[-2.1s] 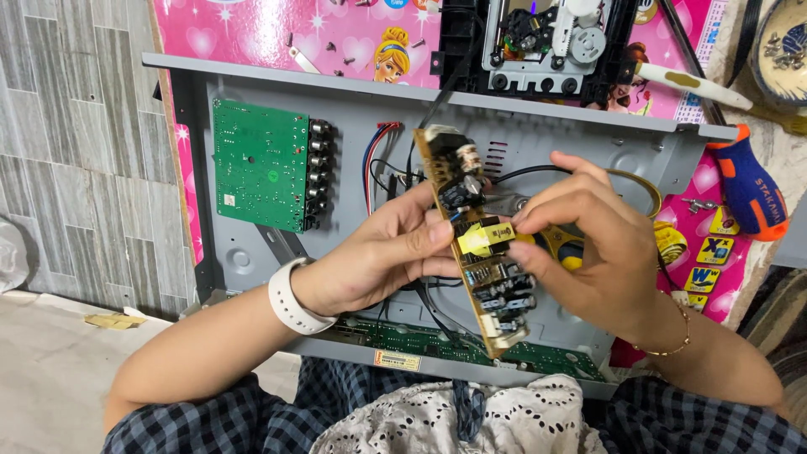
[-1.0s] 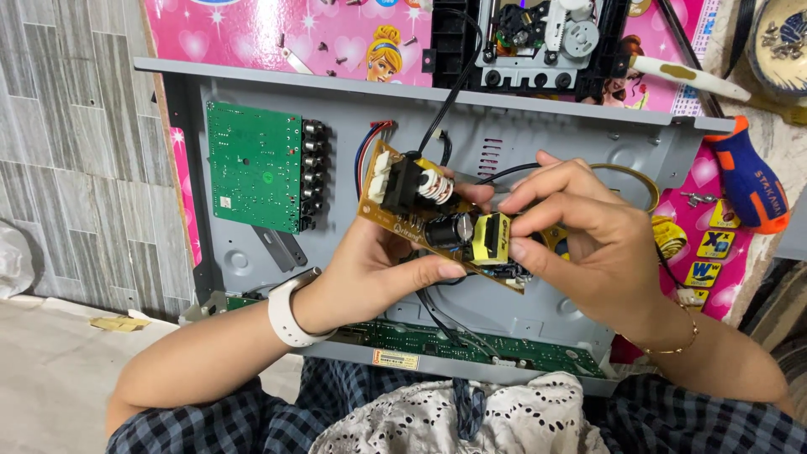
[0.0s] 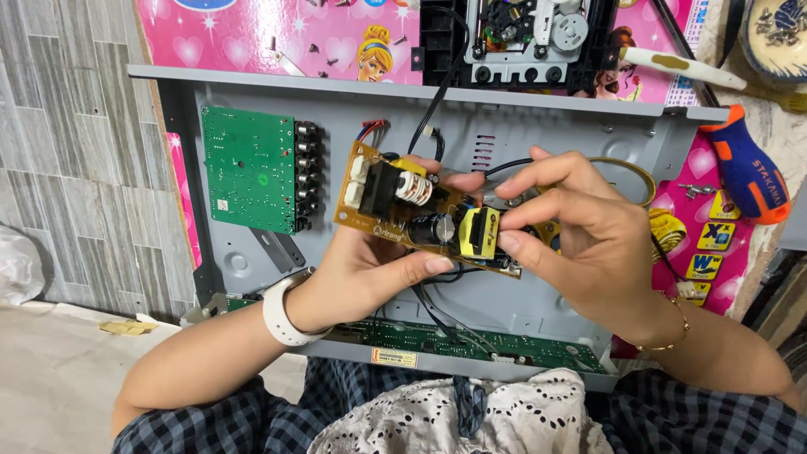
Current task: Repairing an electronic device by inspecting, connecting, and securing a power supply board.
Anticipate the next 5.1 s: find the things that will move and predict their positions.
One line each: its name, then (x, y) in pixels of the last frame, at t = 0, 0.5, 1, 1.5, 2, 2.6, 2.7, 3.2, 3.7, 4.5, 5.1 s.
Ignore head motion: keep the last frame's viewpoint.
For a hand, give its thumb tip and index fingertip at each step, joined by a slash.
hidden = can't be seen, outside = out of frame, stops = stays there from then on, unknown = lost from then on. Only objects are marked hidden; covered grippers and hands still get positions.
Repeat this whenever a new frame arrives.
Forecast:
tan power supply circuit board: (431, 212) (435, 217) (460, 236) (469, 248) (471, 251) (468, 254) (469, 254) (467, 250) (465, 246) (415, 189) (414, 187)
left hand: (445, 260)/(438, 174) (450, 264)/(450, 179) (445, 251)/(483, 191) (444, 251)/(478, 204) (441, 243)/(462, 214) (439, 243)/(468, 219) (437, 244)/(473, 221) (432, 241)/(486, 206) (433, 236)/(476, 221) (397, 221)/(432, 130) (398, 214)/(428, 126)
right hand: (502, 234)/(503, 227) (504, 245)/(511, 248) (506, 255)/(511, 260) (512, 264)/(517, 275) (512, 266)/(517, 274) (493, 268)/(484, 216) (491, 266)/(481, 224) (506, 263)/(488, 223) (503, 244)/(489, 223) (518, 255)/(506, 235) (509, 254)/(502, 232)

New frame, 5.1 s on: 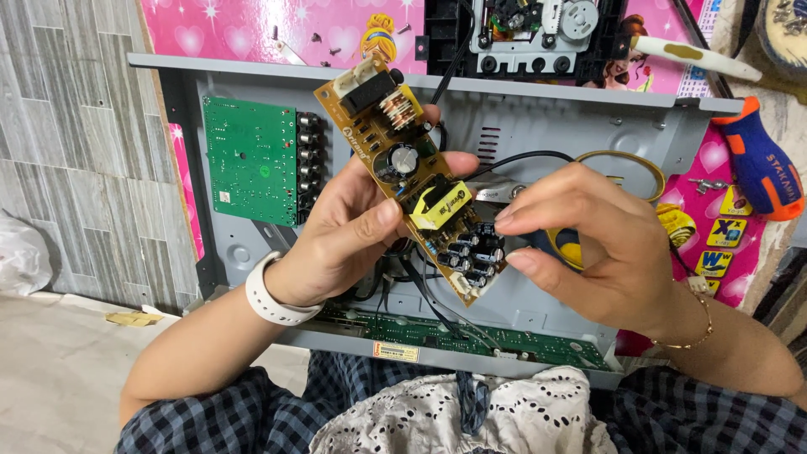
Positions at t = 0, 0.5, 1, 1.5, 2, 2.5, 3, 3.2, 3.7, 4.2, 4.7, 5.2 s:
tan power supply circuit board: (416, 180) (409, 176) (406, 170) (407, 178) (415, 181) (421, 185) (427, 191) (427, 191) (431, 197) (431, 199) (434, 199) (425, 227)
left hand: (399, 208)/(431, 118) (395, 207)/(419, 111) (398, 204)/(417, 105) (413, 219)/(438, 132) (431, 234)/(445, 143) (438, 238)/(451, 147) (442, 243)/(463, 164) (443, 244)/(462, 167) (450, 248)/(465, 168) (451, 251)/(469, 176) (453, 255)/(472, 176) (428, 252)/(467, 174)
right hand: (513, 250)/(506, 228) (509, 246)/(506, 226) (506, 242)/(504, 219) (504, 238)/(500, 216) (508, 234)/(481, 216) (503, 230)/(478, 219) (500, 231)/(483, 226) (499, 231)/(481, 226) (479, 232)/(495, 213) (484, 227)/(499, 216) (485, 235)/(500, 221) (501, 252)/(509, 221)

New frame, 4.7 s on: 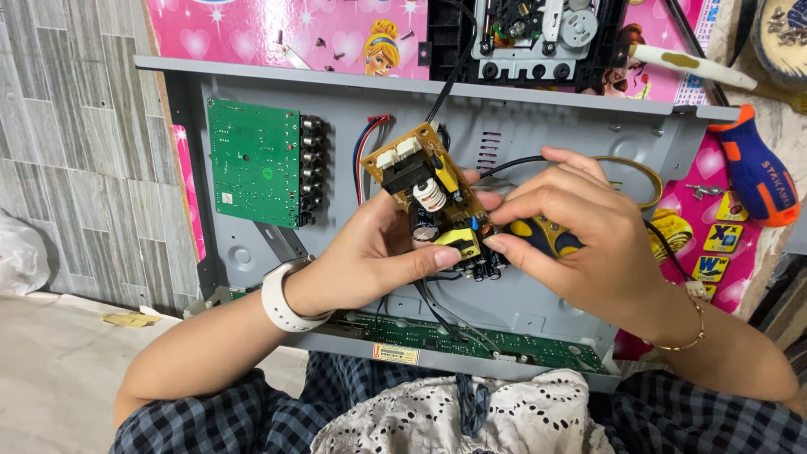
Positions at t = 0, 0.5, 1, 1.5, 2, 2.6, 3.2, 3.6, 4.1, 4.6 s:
tan power supply circuit board: (435, 202) (426, 229) (429, 243) (462, 239) (471, 247) (471, 246) (466, 244) (432, 255) (415, 279) (428, 284)
left hand: (454, 256)/(473, 179) (430, 253)/(468, 177) (433, 260)/(471, 193) (448, 275)/(475, 210) (435, 283)/(464, 223) (433, 284)/(458, 235) (428, 283)/(452, 239) (432, 264)/(470, 209) (413, 268)/(475, 266) (425, 287)/(480, 267)
right hand: (485, 237)/(500, 223) (501, 254)/(509, 223) (495, 254)/(498, 227) (514, 255)/(517, 224) (493, 271)/(510, 236) (504, 264)/(504, 233) (506, 272)/(505, 234) (537, 225)/(519, 193) (549, 227)/(540, 203) (528, 253)/(524, 224)

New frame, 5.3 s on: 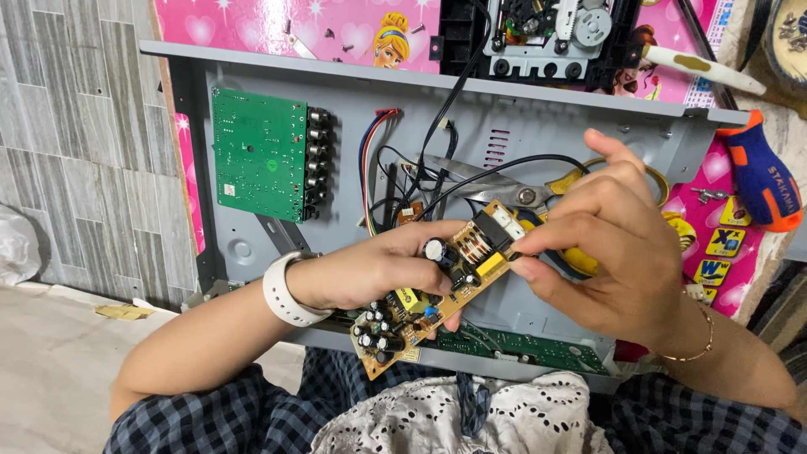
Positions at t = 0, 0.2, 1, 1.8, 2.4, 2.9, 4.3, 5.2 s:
tan power supply circuit board: (439, 288) (439, 288) (439, 283) (468, 276) (453, 241) (449, 218) (470, 233) (437, 189)
left hand: (447, 289)/(499, 249) (449, 291)/(503, 247) (439, 291)/(495, 244) (452, 313)/(493, 277) (431, 245)/(487, 211) (411, 215)/(467, 185) (445, 288)/(485, 186) (437, 219)/(458, 137)
right hand: (516, 257)/(524, 246) (517, 254)/(526, 248) (513, 277)/(499, 198) (526, 290)/(501, 228) (529, 230)/(536, 159) (529, 262)/(498, 239) (514, 270)/(489, 246) (803, 117)/outside

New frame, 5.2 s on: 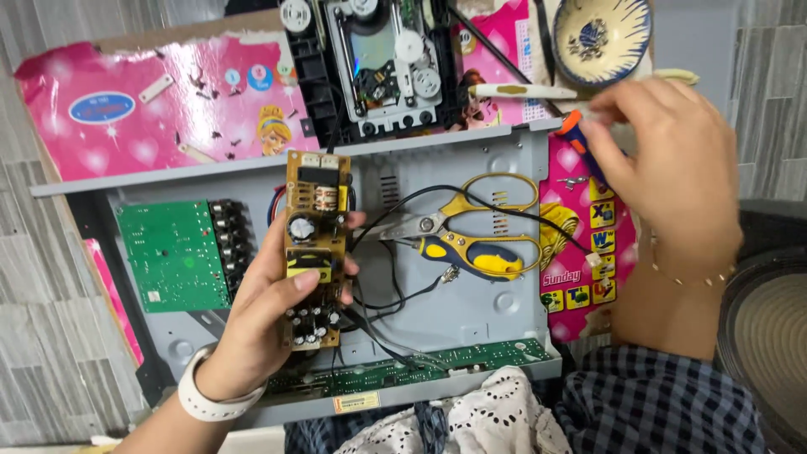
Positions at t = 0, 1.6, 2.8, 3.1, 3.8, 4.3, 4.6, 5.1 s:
tan power supply circuit board: (315, 250) (263, 243) (284, 241) (300, 237) (295, 258) (282, 269) (287, 276) (282, 264)
long screwdriver with blue and orange handle: (559, 116) (368, 199) (591, 201) (561, 306) (550, 323) (497, 332) (594, 299) (519, 306)
left hand: (315, 277)/(327, 201) (220, 250)/(274, 186) (238, 241)/(289, 181) (254, 248)/(307, 193) (245, 272)/(316, 208) (219, 293)/(313, 225) (230, 301)/(323, 244) (230, 276)/(315, 215)
right hand: (585, 118)/(597, 115) (445, 247)/(454, 175) (540, 282)/(550, 229) (644, 347)/(600, 312) (609, 368)/(555, 320) (529, 389)/(489, 342) (631, 274)/(593, 267) (525, 331)/(507, 311)

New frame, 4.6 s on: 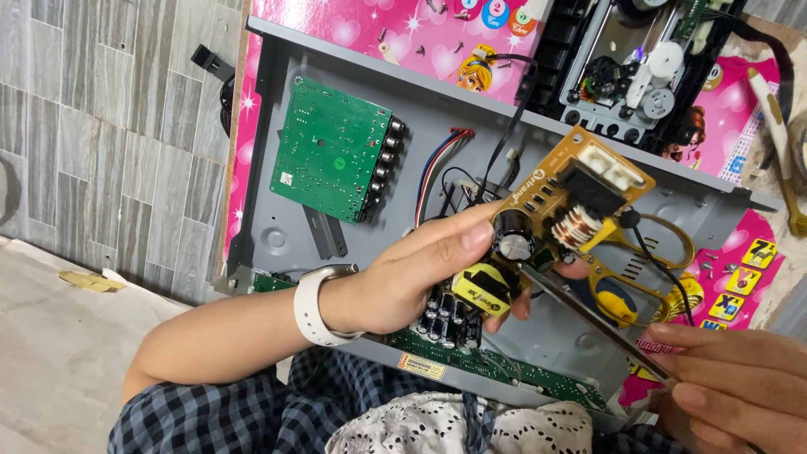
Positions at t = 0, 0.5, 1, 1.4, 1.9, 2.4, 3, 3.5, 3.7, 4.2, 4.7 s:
tan power supply circuit board: (530, 236) (517, 219) (501, 193) (514, 214) (512, 229) (513, 204) (513, 205) (519, 213) (519, 214) (513, 208) (512, 204)
long screwdriver with blue and orange handle: (662, 376) (688, 365) (680, 367) (694, 347) (703, 329) (704, 365) (672, 372) stops
left hand: (487, 236)/(557, 218) (488, 210)/(554, 185) (468, 181)/(529, 147) (485, 205)/(548, 183) (495, 208)/(541, 226) (487, 179)/(542, 182) (497, 193)/(545, 186) (501, 202)/(547, 207) (503, 206)/(548, 204) (494, 200)/(542, 180) (482, 194)/(536, 172)
right hand: (718, 372)/(679, 346) (695, 393)/(669, 364) (746, 435)/(709, 383) (757, 392)/(718, 361) (728, 340)/(692, 321) (755, 417)/(715, 373) (668, 402)/(652, 361) (679, 405)/(667, 365) (671, 405)/(662, 367) (689, 419)/(678, 379) (664, 403)/(658, 360)

